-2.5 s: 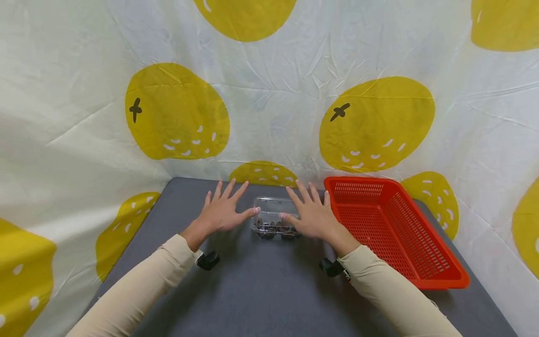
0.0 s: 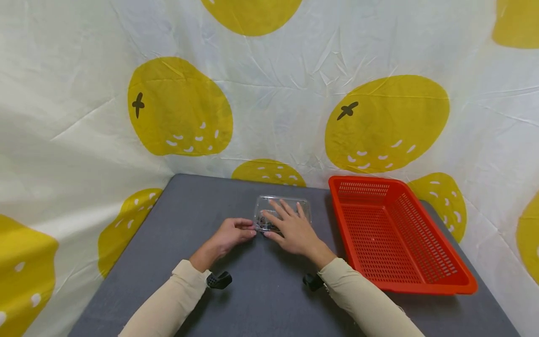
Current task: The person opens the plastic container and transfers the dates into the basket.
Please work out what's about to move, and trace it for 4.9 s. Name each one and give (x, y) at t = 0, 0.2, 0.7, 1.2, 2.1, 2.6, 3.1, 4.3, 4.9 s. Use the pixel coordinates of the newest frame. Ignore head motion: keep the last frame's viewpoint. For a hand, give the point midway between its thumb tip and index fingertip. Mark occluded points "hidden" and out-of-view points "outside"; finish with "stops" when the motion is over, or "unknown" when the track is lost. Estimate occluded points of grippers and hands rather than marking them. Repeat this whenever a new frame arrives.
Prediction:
right hand: (268, 224) (265, 226) (262, 230) (262, 229) (269, 224) (269, 225) (269, 219) (298, 210) (307, 179)

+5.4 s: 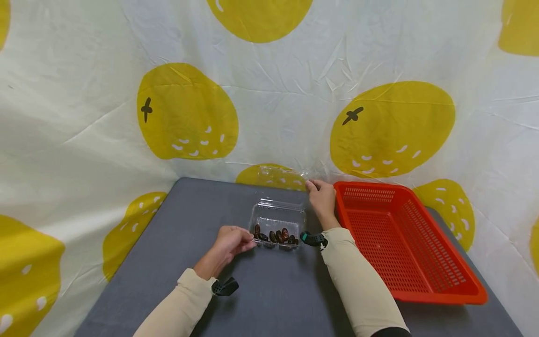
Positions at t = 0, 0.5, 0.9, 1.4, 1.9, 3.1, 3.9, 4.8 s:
right hand: (313, 182) (310, 194) (309, 201) (310, 206) (309, 198) (274, 220) (265, 241) (268, 233)

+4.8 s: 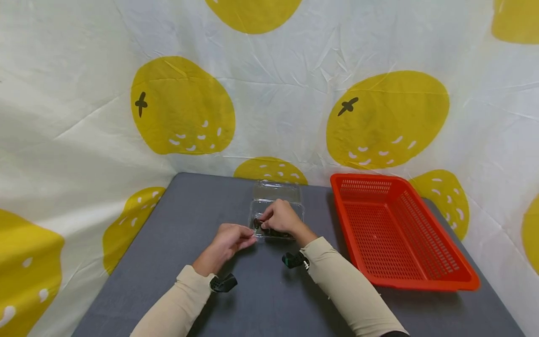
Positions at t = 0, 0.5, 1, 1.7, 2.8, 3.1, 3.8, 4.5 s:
dark brown date: (262, 227) (265, 213) (272, 207) (292, 198) (324, 190) (330, 189) (345, 186) (355, 187)
right hand: (265, 225) (272, 217) (279, 210) (299, 201) (331, 193) (338, 192) (353, 188) (362, 189)

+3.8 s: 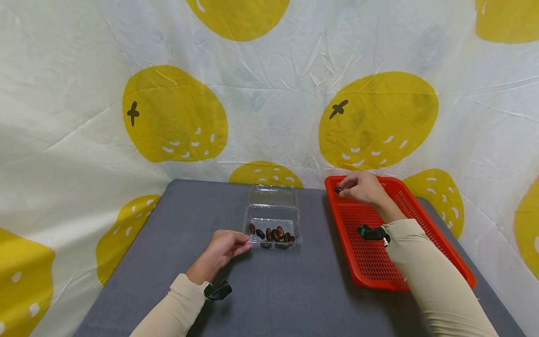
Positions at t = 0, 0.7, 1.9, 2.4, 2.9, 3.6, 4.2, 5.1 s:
dark brown date: (339, 190) (349, 191) (347, 196) (345, 196) (343, 199) (340, 201) (339, 204) (340, 208)
right hand: (346, 192) (356, 192) (355, 198) (353, 199) (352, 201) (349, 204) (348, 206) (347, 209)

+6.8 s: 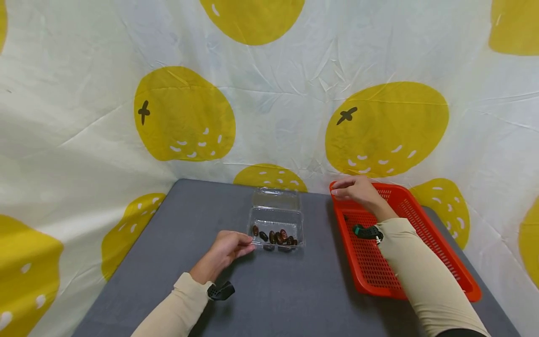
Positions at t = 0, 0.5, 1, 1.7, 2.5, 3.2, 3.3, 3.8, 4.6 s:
dark brown date: (264, 236) (264, 236) (264, 236) (264, 236) (264, 236) (263, 234) (263, 234) (265, 227) (286, 209)
right hand: (339, 191) (321, 192) (304, 198) (283, 211) (267, 231) (268, 235) (269, 235) (271, 229) (291, 210)

